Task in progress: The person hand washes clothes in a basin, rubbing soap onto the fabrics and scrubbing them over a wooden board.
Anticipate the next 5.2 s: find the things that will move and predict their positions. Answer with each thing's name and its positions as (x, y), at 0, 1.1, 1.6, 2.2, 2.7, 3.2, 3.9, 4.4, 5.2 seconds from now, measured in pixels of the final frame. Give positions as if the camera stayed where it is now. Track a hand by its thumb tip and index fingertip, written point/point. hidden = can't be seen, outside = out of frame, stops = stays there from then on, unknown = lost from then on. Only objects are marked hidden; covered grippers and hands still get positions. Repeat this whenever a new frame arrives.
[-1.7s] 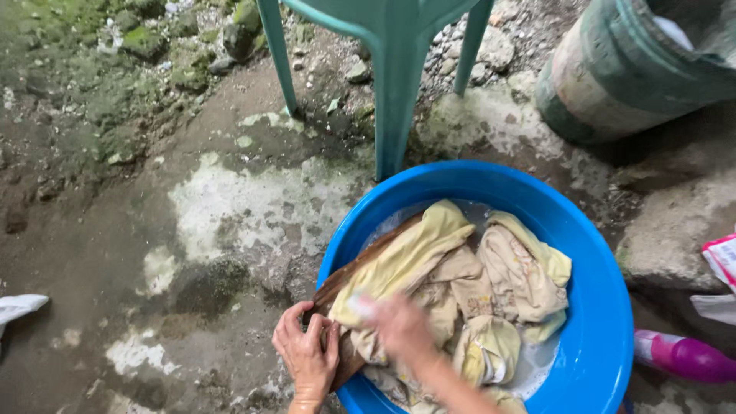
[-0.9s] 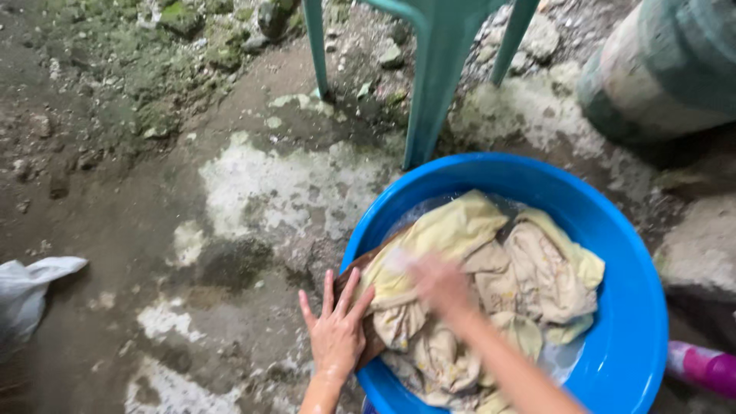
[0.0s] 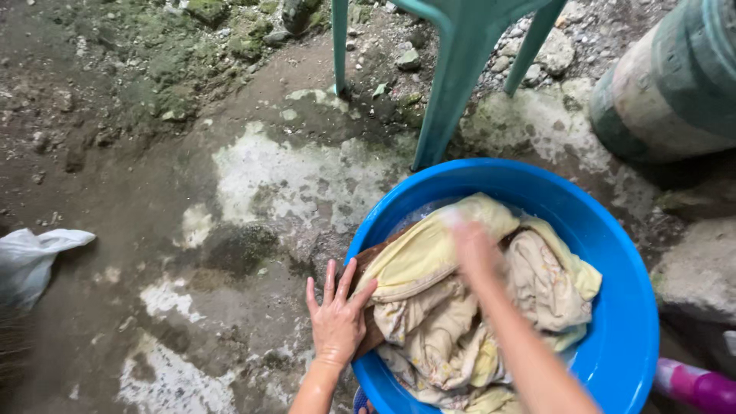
white bar-shaped scrub brush: (453, 221) (492, 228) (535, 241) (372, 294) (378, 282) (441, 216) (454, 257) (432, 260) (547, 303)
beige and yellow floral garment: (466, 293) (464, 295) (471, 294) (479, 288) (477, 279) (483, 287) (475, 286) (478, 285) (467, 286)
left hand: (358, 305)/(374, 283) (371, 294)/(360, 278) (385, 309)/(389, 302) (355, 296)/(349, 270) (354, 298)/(363, 281) (357, 304)/(366, 285) (356, 309)/(365, 292) (360, 303)/(369, 287) (362, 299)/(370, 281)
right hand: (451, 232)/(450, 231) (483, 237)/(494, 227) (536, 228)/(530, 229) (385, 295)/(383, 285) (390, 299)/(391, 287) (437, 241)/(438, 228) (455, 266)/(455, 253) (436, 271)/(433, 268) (527, 316)/(547, 296)

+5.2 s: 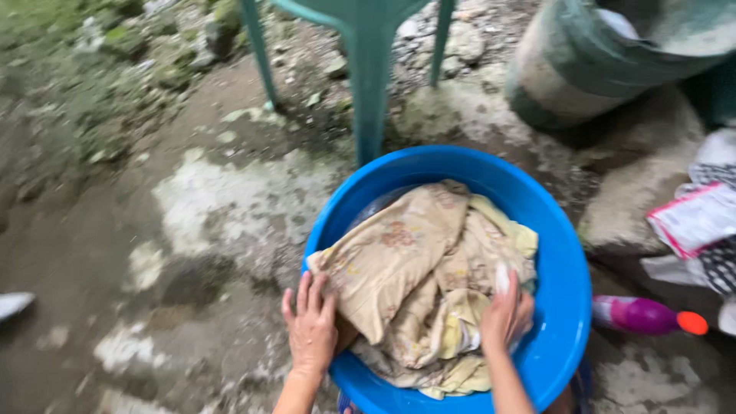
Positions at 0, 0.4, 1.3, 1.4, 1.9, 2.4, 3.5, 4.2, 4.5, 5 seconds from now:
white bar-shaped scrub brush: (503, 279) (496, 300) (421, 217) (357, 273) (367, 261) (431, 214) (448, 307) (515, 241) (506, 338) (402, 237)
beige and yellow floral garment: (425, 276) (425, 277) (415, 280) (415, 273) (420, 269) (413, 282) (412, 287) (424, 287) (428, 270) (423, 266)
left hand: (329, 308)/(334, 288) (355, 240)/(355, 231) (335, 296)/(331, 289) (338, 294)/(332, 288) (338, 296)/(332, 294) (339, 296)/(332, 295) (375, 282)/(349, 254) (335, 255)/(322, 246) (345, 286)/(337, 252) (330, 292)/(328, 259)
right hand: (488, 295)/(501, 273) (490, 307)/(506, 282) (419, 228)/(428, 227) (369, 276)/(372, 263) (379, 265)/(375, 258) (431, 219)/(436, 220) (435, 310)/(456, 288) (507, 250)/(523, 231) (494, 322)/(525, 310) (412, 238)/(410, 228)

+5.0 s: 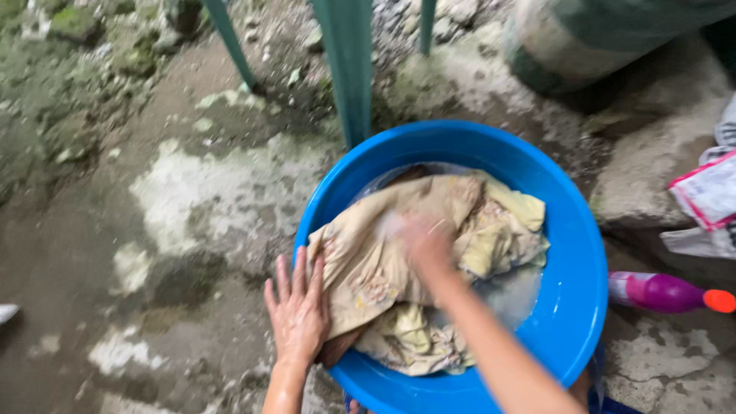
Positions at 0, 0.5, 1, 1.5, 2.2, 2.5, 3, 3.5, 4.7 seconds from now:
white bar-shaped scrub brush: (397, 227) (415, 207) (355, 285) (360, 272) (352, 296) (404, 221) (353, 303) (498, 285) (442, 246)
beige and yellow floral garment: (420, 259) (416, 257) (418, 253) (418, 256) (419, 259) (426, 260) (429, 264) (453, 271) (440, 280)
left hand: (323, 292)/(318, 259) (321, 293)/(319, 256) (324, 292)/(318, 255) (323, 297)/(317, 261) (327, 296)/(318, 261) (327, 296)/(321, 260) (329, 299)/(323, 263) (385, 324)/(389, 317) (384, 315)/(385, 306)
right hand: (407, 228)/(405, 217) (409, 221)/(409, 225) (367, 278)/(370, 271) (369, 273)/(370, 260) (381, 269)/(387, 266) (412, 221)/(412, 233) (372, 297)/(379, 293) (494, 300)/(499, 280) (434, 246)/(443, 228)

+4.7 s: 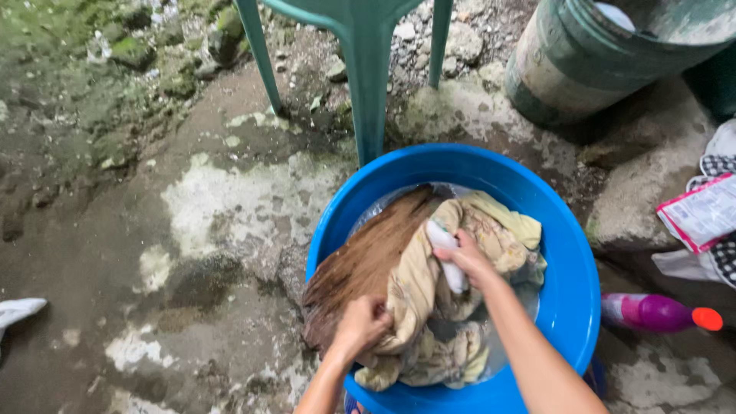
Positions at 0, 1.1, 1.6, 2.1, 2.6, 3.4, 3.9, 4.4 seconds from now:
white bar-shaped scrub brush: (445, 251) (379, 268) (428, 219) (371, 265) (383, 286) (476, 299) (500, 269) (497, 285)
beige and yellow floral garment: (443, 282) (426, 254) (422, 260) (434, 256) (430, 259) (427, 261) (445, 278) (451, 271)
left hand: (389, 311)/(390, 303) (337, 304)/(319, 268) (337, 303)/(319, 268) (342, 302)/(322, 266) (339, 302)/(321, 269) (372, 264)/(356, 253) (437, 377)/(435, 362) (458, 366)/(442, 307)
right hand: (437, 251)/(446, 235) (395, 269)/(392, 261) (424, 240)/(425, 238) (403, 244)/(406, 238) (398, 297)/(394, 289) (472, 296)/(480, 282) (488, 260)/(513, 228) (488, 277)/(495, 263)

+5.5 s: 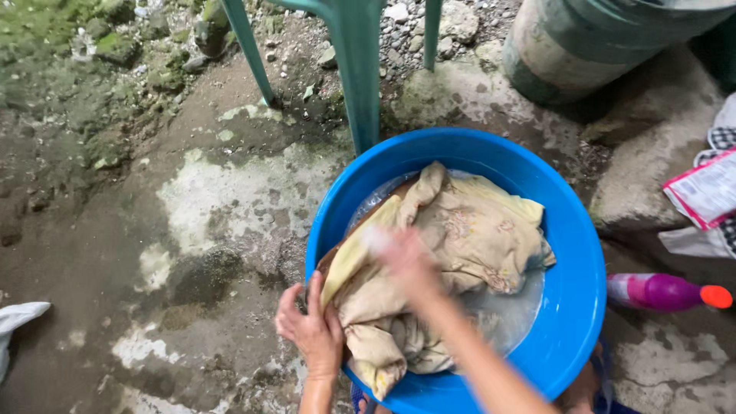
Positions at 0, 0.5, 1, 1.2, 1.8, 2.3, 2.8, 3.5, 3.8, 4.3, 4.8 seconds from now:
white bar-shaped scrub brush: (379, 240) (355, 290) (402, 229) (359, 283) (436, 235) (407, 246) (363, 286) (483, 275) (358, 280) (377, 245) (423, 197)
beige and yellow floral garment: (437, 259) (433, 250) (422, 258) (428, 257) (425, 265) (426, 265) (430, 258) (433, 264) (434, 258) (425, 253) (421, 261)
left hand: (328, 306)/(313, 277) (329, 312)/(328, 278) (329, 312)/(329, 280) (331, 309)/(330, 277) (331, 312)/(329, 278) (330, 308)/(327, 275) (329, 306)/(328, 275) (351, 248)/(344, 250) (332, 289)/(323, 287) (326, 297)/(319, 294) (327, 299)/(335, 274)
right hand: (383, 257)/(386, 242) (365, 287)/(366, 275) (404, 240)/(408, 225) (373, 282)/(375, 269) (437, 242)/(443, 238) (407, 254)/(405, 245) (372, 287)/(377, 274) (483, 282)/(496, 268) (370, 286)/(371, 281) (382, 253)/(383, 247) (427, 203)/(422, 205)

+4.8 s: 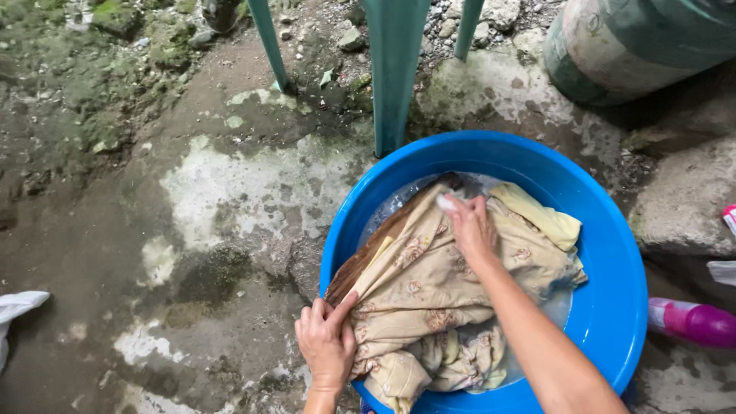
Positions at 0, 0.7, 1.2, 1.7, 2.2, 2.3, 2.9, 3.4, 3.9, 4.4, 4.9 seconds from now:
white bar-shaped scrub brush: (447, 205) (416, 222) (441, 193) (403, 244) (408, 273) (475, 256) (556, 293) (660, 316) (546, 263) (353, 296) (388, 255)
beige and yellow floral garment: (449, 282) (445, 283) (449, 284) (452, 286) (453, 286) (450, 297) (473, 300) (504, 310) (452, 293) (454, 280) (446, 273)
left hand: (344, 319)/(353, 292) (345, 317)/(352, 297) (347, 319)/(354, 296) (350, 321)/(356, 298) (346, 318)/(348, 296) (345, 320)/(347, 308) (448, 375)/(444, 371) (460, 255)/(452, 238) (340, 298)/(326, 285) (340, 303)/(328, 298) (337, 306)/(327, 304)
right hand: (452, 212)/(445, 213) (426, 231)/(434, 226) (439, 201)/(448, 201) (412, 249)/(417, 236) (420, 289)/(413, 276) (476, 267)/(487, 254) (555, 280)/(555, 266) (654, 313)/(642, 278) (540, 278)/(556, 266) (362, 313)/(354, 294) (394, 260)/(396, 251)

